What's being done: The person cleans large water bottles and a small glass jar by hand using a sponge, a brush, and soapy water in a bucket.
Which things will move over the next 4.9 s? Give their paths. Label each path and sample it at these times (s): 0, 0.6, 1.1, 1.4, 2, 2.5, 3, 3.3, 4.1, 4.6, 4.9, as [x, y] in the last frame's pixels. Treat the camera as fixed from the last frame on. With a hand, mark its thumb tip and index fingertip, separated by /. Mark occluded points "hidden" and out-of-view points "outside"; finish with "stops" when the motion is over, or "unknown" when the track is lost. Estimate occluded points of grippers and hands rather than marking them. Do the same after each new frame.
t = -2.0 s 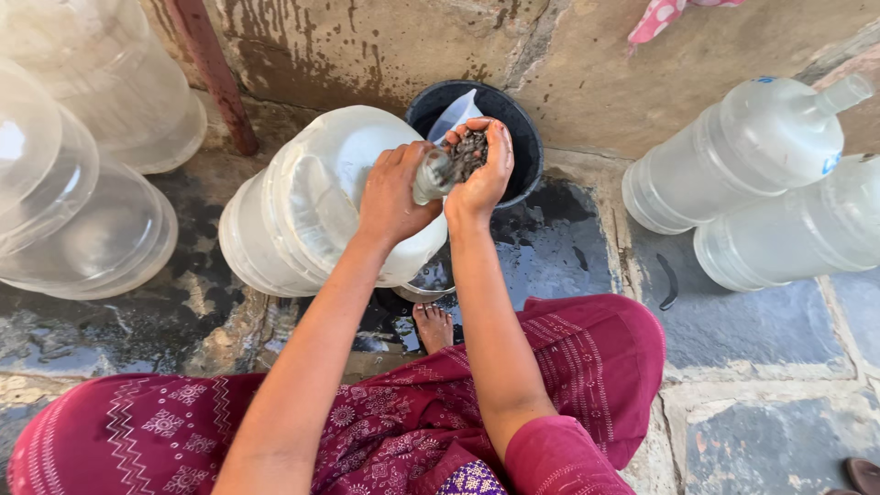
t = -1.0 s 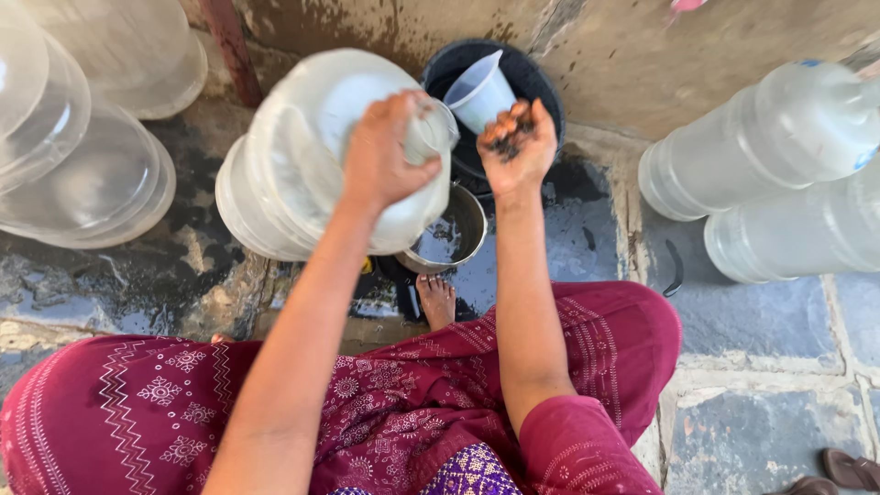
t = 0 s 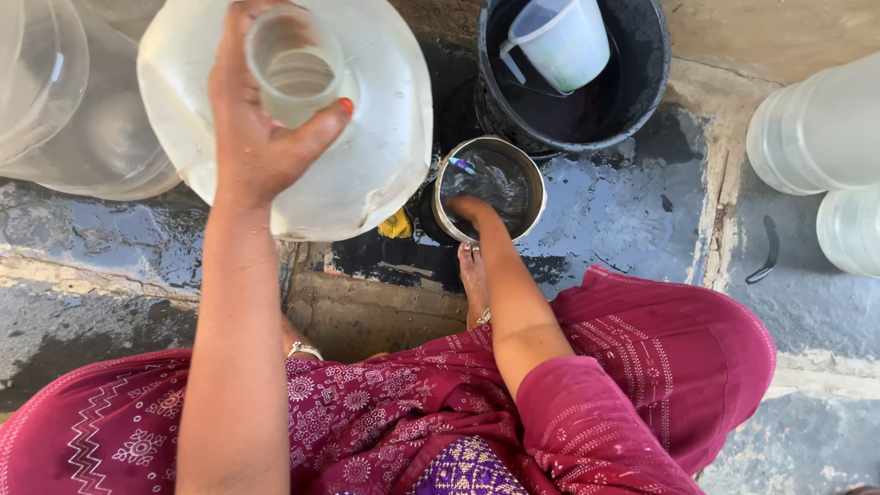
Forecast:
large dented translucent white water bottle: [289, 110] [304, 124] [359, 150] [373, 156] [373, 166] [351, 167] [338, 169] [334, 166] [293, 139] [285, 138] [267, 162]
handful of small dark pebbles: hidden [495, 185] [516, 183] [556, 173] [566, 126] [557, 124] hidden hidden hidden hidden hidden
purple and teal toothbrush: [462, 165] [462, 165] [462, 165] [462, 165] [462, 165] [462, 165] [462, 165] [462, 165] [462, 165] [456, 164] [480, 176]
left hand: [339, 104]/[297, 16] [366, 125]/[329, 52] [453, 160]/[437, 85] [493, 164]/[489, 91] [524, 170]/[522, 105] [516, 170]/[510, 96] [510, 157]/[498, 84] [499, 153]/[490, 83] [364, 129]/[319, 49] [346, 130]/[296, 47] [335, 147]/[289, 59]
right hand: [438, 200]/[443, 206] [509, 163]/[498, 171] [524, 164]/[517, 155] [584, 151]/[573, 144] [623, 94]/[587, 93] [648, 107]/[565, 101] [640, 101]/[548, 92] [639, 65]/[553, 69] [467, 215]/[490, 190] [453, 170]/[460, 159] [471, 158]/[488, 139]

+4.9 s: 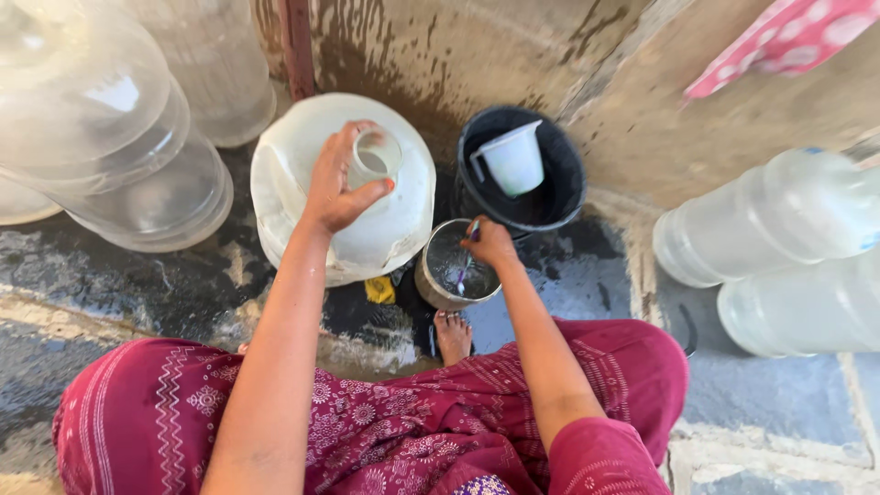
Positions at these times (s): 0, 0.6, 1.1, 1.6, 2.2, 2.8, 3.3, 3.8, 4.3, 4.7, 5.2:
large dented translucent white water bottle: [344, 190] [346, 218] [353, 207] [363, 203] [365, 204] [365, 203] [364, 202] [363, 201] [365, 202] stops
purple and teal toothbrush: [469, 252] [410, 136] [444, 119] [445, 130] [425, 143] [403, 171] [399, 166] [403, 163] [408, 166] [412, 174] [413, 179]
left hand: [389, 186]/[374, 132] [369, 186]/[389, 156] [374, 195]/[390, 149] [387, 204]/[404, 152] [385, 209]/[403, 162] [395, 206]/[401, 135] [392, 205]/[398, 133] [392, 204]/[397, 133] [391, 207]/[401, 138] [393, 211]/[406, 140] [391, 213]/[405, 150]
right hand: [463, 235]/[477, 223] [417, 105]/[427, 88] [477, 75]/[461, 82] [472, 78]/[459, 99] [444, 96]/[437, 107] [400, 124]/[408, 141] [403, 123]/[404, 128] [405, 116]/[405, 126] [401, 115]/[408, 137] [402, 130]/[412, 145] [401, 127]/[410, 145]

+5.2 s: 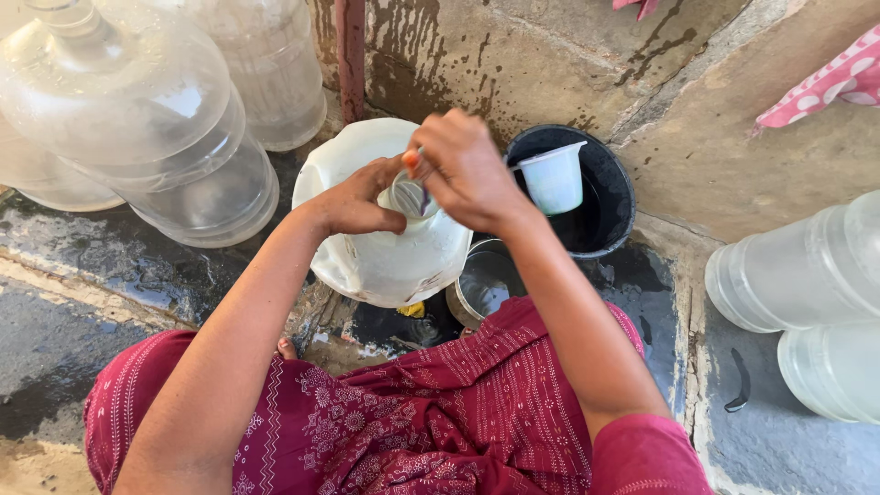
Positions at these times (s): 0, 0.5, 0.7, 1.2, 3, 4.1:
purple and teal toothbrush: [425, 194] [419, 185] [417, 181] [422, 165] [399, 153] [393, 158]
left hand: [403, 226]/[421, 161] [437, 235]/[407, 137] [409, 221]/[402, 153] [382, 229]/[411, 166] [408, 170]/[416, 170] [407, 172]/[417, 163]
right hand: [408, 144]/[420, 160] [402, 162]/[420, 162] [406, 149]/[419, 162] [439, 117]/[444, 133] [572, 241]/[569, 222] [390, 137]/[384, 145]

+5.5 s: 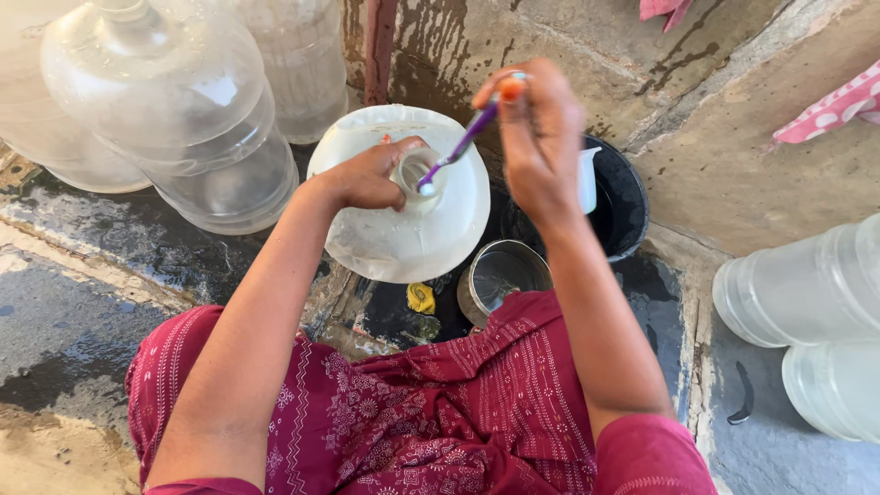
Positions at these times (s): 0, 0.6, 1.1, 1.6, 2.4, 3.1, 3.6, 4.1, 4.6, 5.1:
purple and teal toothbrush: [469, 135] [469, 151] [467, 154] [473, 157] [438, 167] [432, 162] [449, 158] [448, 163] [438, 169] [439, 170]
left hand: [398, 206]/[432, 157] [399, 205]/[430, 148] [399, 207]/[433, 150] [403, 211]/[437, 166] [439, 205]/[427, 131] [408, 214]/[429, 146] [408, 212]/[430, 151] [407, 214]/[430, 150] [410, 211]/[435, 143] [415, 210]/[438, 139]
right hand: [500, 86]/[480, 109] [490, 118]/[480, 133] [486, 123]/[476, 134] [491, 127]/[479, 140] [438, 143]/[437, 147] [436, 133]/[436, 147] [469, 133]/[462, 137] [464, 129]/[458, 133] [444, 136]/[438, 141] [445, 149]/[437, 141]

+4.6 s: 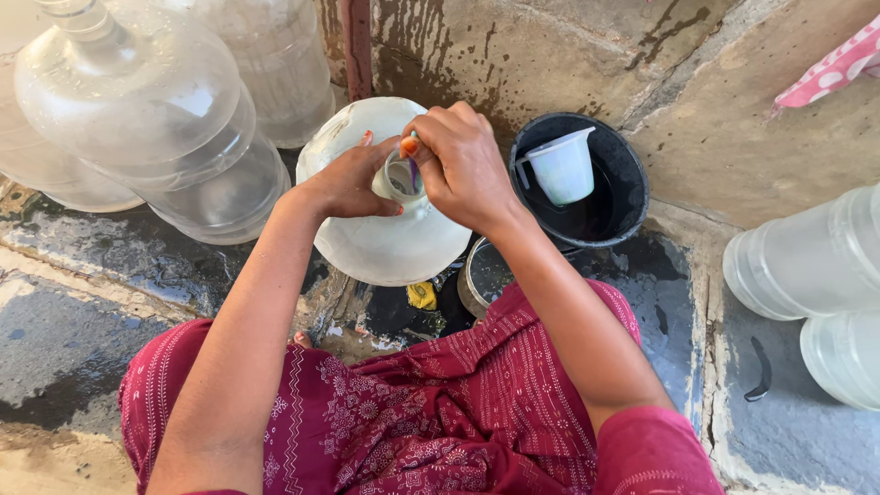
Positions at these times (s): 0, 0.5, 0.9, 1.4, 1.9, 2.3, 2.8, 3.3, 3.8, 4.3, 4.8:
large dented translucent white water bottle: [386, 193] [390, 192] [395, 189] [393, 193] [392, 192] [394, 191] [396, 192] [399, 193] [404, 192] [407, 191] [409, 182]
purple and teal toothbrush: [414, 169] [416, 170] [428, 163] [415, 166] [446, 146] [456, 148] [458, 153] [457, 154] [471, 148] [455, 161] [463, 138]
left hand: [399, 213]/[418, 142] [403, 211]/[420, 138] [425, 211]/[417, 137] [393, 214]/[409, 146] [396, 210]/[419, 156] [395, 206]/[419, 153] [397, 208]/[421, 155] [402, 211]/[426, 159] [402, 208]/[426, 159] [409, 211]/[429, 152] [430, 204]/[423, 137]
right hand: [417, 136]/[412, 141] [421, 149]/[411, 141] [440, 144]/[430, 139] [414, 142]/[419, 147] [464, 114]/[456, 128] [476, 123]/[469, 135] [469, 123]/[464, 132] [473, 127]/[469, 141] [493, 123]/[484, 130] [464, 155]/[463, 146] [463, 111]/[466, 119]

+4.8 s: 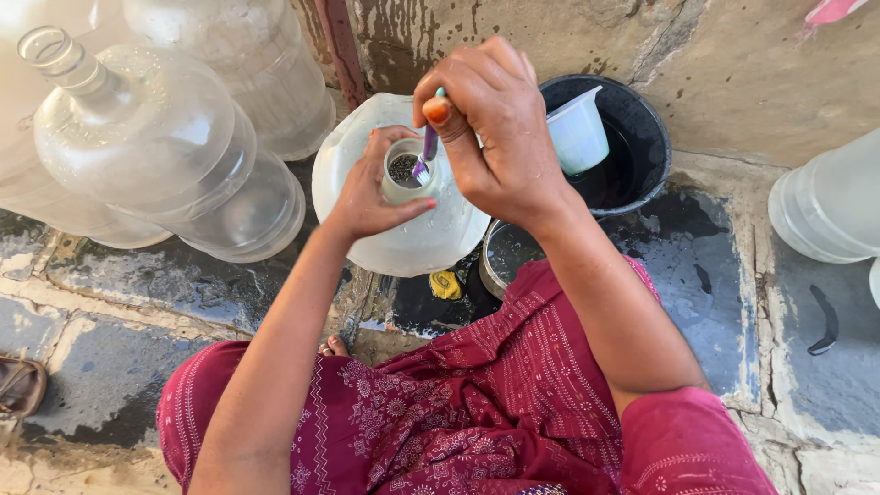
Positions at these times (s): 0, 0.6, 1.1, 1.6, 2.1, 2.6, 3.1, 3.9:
large dented translucent white water bottle: [400, 186] [385, 201] [381, 199] [382, 198] [380, 198] [385, 199] stops
purple and teal toothbrush: [430, 139] [402, 170] [405, 168] [404, 171] [406, 167] [406, 179] [405, 182] [411, 190]
left hand: [425, 204]/[408, 138] [410, 218]/[410, 154] [398, 210]/[416, 136] [399, 210]/[418, 141] [399, 211]/[421, 145] [408, 215]/[423, 154] [407, 218]/[421, 162] [407, 222]/[428, 154]
right hand: [426, 111]/[431, 119] [403, 146]/[400, 149] [400, 130]/[401, 141] [405, 137]/[401, 144] [409, 137]/[408, 144] [415, 158]/[403, 151] [416, 158]/[401, 160] [423, 172]/[415, 170]

